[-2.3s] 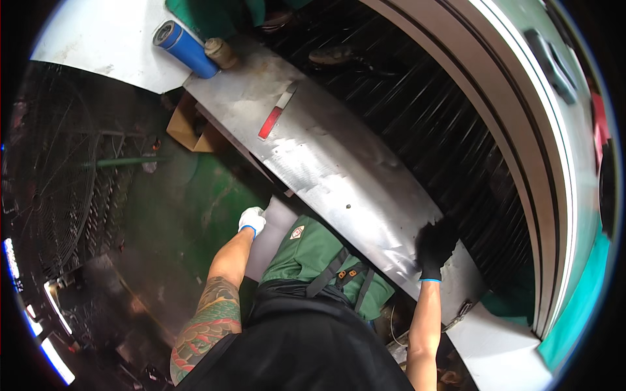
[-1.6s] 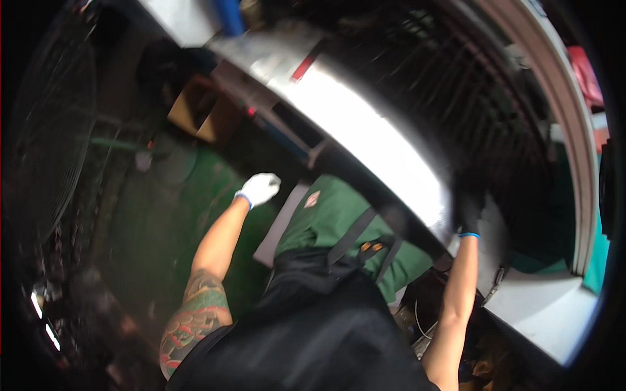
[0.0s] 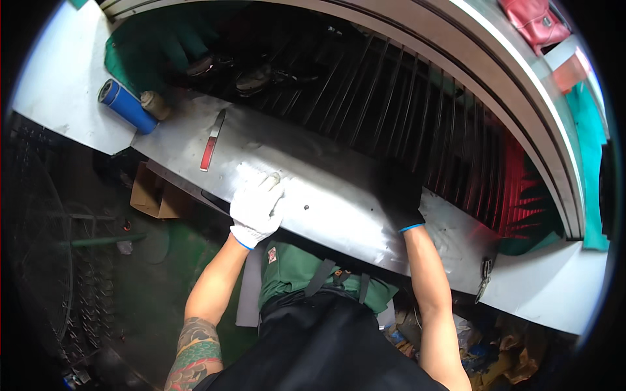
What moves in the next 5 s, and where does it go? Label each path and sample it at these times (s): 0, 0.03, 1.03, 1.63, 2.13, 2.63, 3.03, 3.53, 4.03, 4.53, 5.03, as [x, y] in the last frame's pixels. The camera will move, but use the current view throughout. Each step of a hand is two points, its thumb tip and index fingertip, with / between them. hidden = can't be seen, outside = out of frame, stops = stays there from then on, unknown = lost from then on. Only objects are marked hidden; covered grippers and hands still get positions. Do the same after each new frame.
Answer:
glossy black lace-up shoe on a last: [268, 78] [268, 78] [268, 78] [268, 78] [268, 78] [292, 85] [290, 141] [316, 171] [309, 172] [316, 168] [281, 204]
black rubber shoe sole: hidden hidden hidden hidden [367, 168] [362, 169] [377, 176] [383, 183] [379, 184] [383, 186] [349, 188]
left hand: [279, 202]/[281, 189] [277, 202]/[280, 189] [276, 186]/[277, 178] [273, 179]/[272, 173] [265, 102]/[245, 77] [267, 103]/[263, 74] [262, 153]/[262, 135] [285, 196]/[275, 194] [230, 164]/[228, 143] [301, 212]/[286, 169] [262, 245]/[311, 224]
right hand: [381, 168]/[385, 161] [382, 169]/[385, 162] [366, 106]/[369, 93] [387, 128]/[391, 116] [376, 218]/[373, 200] [380, 164]/[383, 149] [401, 158]/[400, 146] [413, 164]/[408, 150] [402, 165]/[402, 149] [413, 154]/[406, 142] [388, 166]/[380, 151]

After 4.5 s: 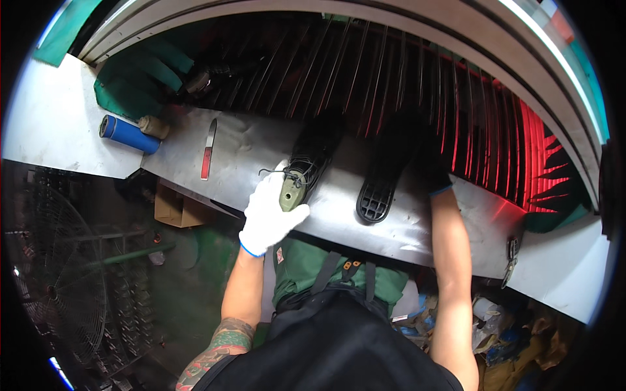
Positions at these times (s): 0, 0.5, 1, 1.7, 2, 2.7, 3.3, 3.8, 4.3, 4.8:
glossy black lace-up shoe on a last: [311, 161] [273, 204] [288, 218] [328, 225] [332, 224] [329, 226] [324, 227] [307, 208] [302, 215] [323, 196]
black rubber shoe sole: [388, 168] [347, 176] [353, 181] [365, 176] [355, 175] [350, 177] [346, 177] [339, 200] [332, 205] [312, 175]
left hand: [301, 208]/[280, 167] [257, 246]/[307, 219] [304, 273]/[271, 215] [320, 267]/[301, 229] [317, 266]/[300, 226] [320, 269]/[296, 226] [316, 272]/[289, 224] [302, 278]/[295, 227] [304, 272]/[309, 227] [307, 257]/[300, 228]
right hand: [415, 131]/[406, 118] [385, 148]/[375, 133] [389, 155]/[379, 137] [365, 237]/[386, 163] [361, 232]/[382, 161] [358, 235]/[364, 161] [356, 233]/[355, 156] [324, 235]/[337, 153] [333, 228]/[336, 179] [310, 236]/[330, 175]

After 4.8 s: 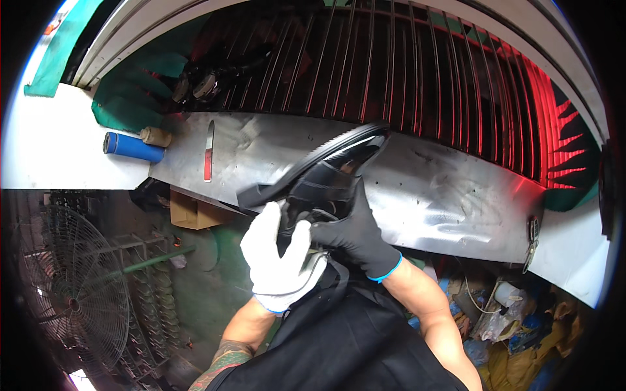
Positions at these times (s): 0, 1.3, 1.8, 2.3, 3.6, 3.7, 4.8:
glossy black lace-up shoe on a last: [323, 186] [307, 233] [304, 227] [339, 195] [343, 169] [346, 170] [314, 230]
black rubber shoe sole: [308, 164] [289, 230] [285, 206] [320, 181] [302, 167] [302, 169] [271, 234]
left hand: [311, 251]/[298, 222] [287, 180]/[286, 155] [299, 207]/[260, 152] [310, 241]/[279, 193] [275, 141]/[286, 99] [262, 136]/[277, 102] [276, 258]/[275, 188]
right hand: [308, 230]/[329, 163] [314, 258]/[306, 195] [309, 266]/[315, 190] [393, 162]/[371, 152] [326, 185]/[359, 116] [327, 184]/[360, 116] [318, 241]/[310, 183]

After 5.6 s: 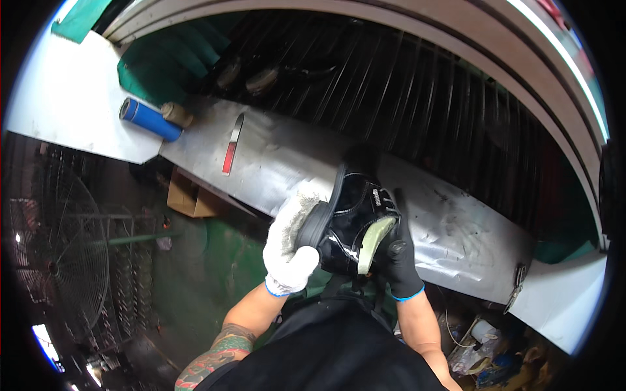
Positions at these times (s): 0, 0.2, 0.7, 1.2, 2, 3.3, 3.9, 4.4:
glossy black lace-up shoe on a last: [356, 217] [348, 219] [356, 214] [305, 238] [345, 238] [331, 258] [340, 261] [343, 265]
black rubber shoe sole: [326, 210] [324, 219] [330, 215] [311, 213] [337, 202] [355, 262] [359, 272] [363, 272]
left hand: [313, 254]/[304, 199] [317, 244]/[317, 223] [325, 225]/[326, 219] [269, 203]/[301, 197] [321, 255]/[335, 187] [322, 276]/[343, 256] [314, 279]/[340, 250] [316, 274]/[337, 244]
right hand: [377, 241]/[378, 200] [344, 264]/[346, 233] [354, 268]/[362, 223] [339, 283]/[327, 251] [362, 284]/[367, 230] [395, 172]/[360, 180] [362, 186]/[359, 208] [377, 204]/[371, 207]

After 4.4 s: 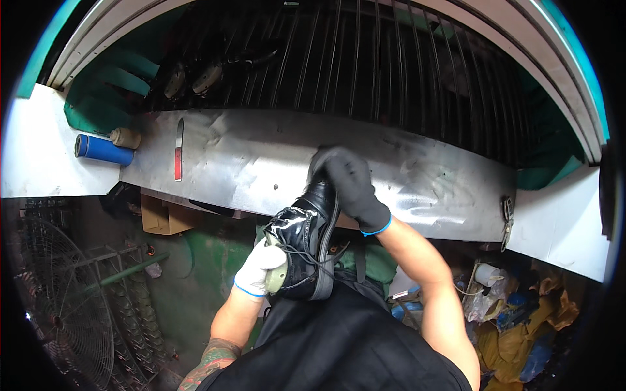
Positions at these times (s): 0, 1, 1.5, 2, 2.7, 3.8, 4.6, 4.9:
glossy black lace-up shoe on a last: [305, 237] [316, 223] [316, 191] [302, 168] [339, 193] hidden hidden hidden
black rubber shoe sole: [328, 239] [321, 166] [292, 183] [309, 221] [314, 200] hidden hidden hidden
left hand: [280, 252]/[298, 218] [314, 276]/[282, 211] [297, 242]/[281, 184] [292, 232]/[264, 171] [305, 207]/[307, 195] [288, 192]/[287, 187] [290, 189]/[284, 196] [289, 191]/[285, 199]
right hand: [321, 165]/[318, 171] [355, 172]/[333, 154] [337, 203]/[318, 187] [329, 194]/[311, 159] [354, 237]/[340, 211] [387, 50]/[398, 20] [383, 40]/[389, 14] [391, 45]/[396, 21]

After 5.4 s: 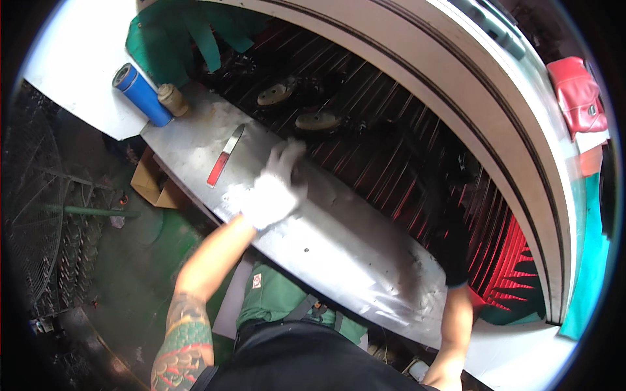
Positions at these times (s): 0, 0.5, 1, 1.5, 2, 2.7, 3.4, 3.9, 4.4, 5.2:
glossy black lace-up shoe on a last: [340, 124] [337, 130] [301, 234] [245, 252] [304, 262] [351, 287] [349, 290] [350, 292] [324, 267] [347, 264]
black rubber shoe sole: hidden [379, 229] [386, 232] [341, 228] [375, 247] [369, 237] [365, 242] [367, 240] [332, 258] [364, 245]
left hand: [298, 178]/[298, 145] [336, 134]/[337, 120] [275, 263]/[312, 243] [240, 280]/[265, 254] [292, 307]/[263, 253] [306, 305]/[304, 273] [304, 305]/[305, 275] [307, 319]/[297, 273] [286, 313]/[297, 280] [291, 300]/[277, 248]
right hand: [436, 228]/[449, 205] [423, 304]/[433, 295] [402, 216]/[409, 202] [383, 198]/[373, 185] [402, 236]/[402, 210] [370, 304]/[400, 231] [370, 308]/[392, 238] [376, 316]/[393, 230] [331, 293]/[361, 230] [349, 323]/[366, 234]

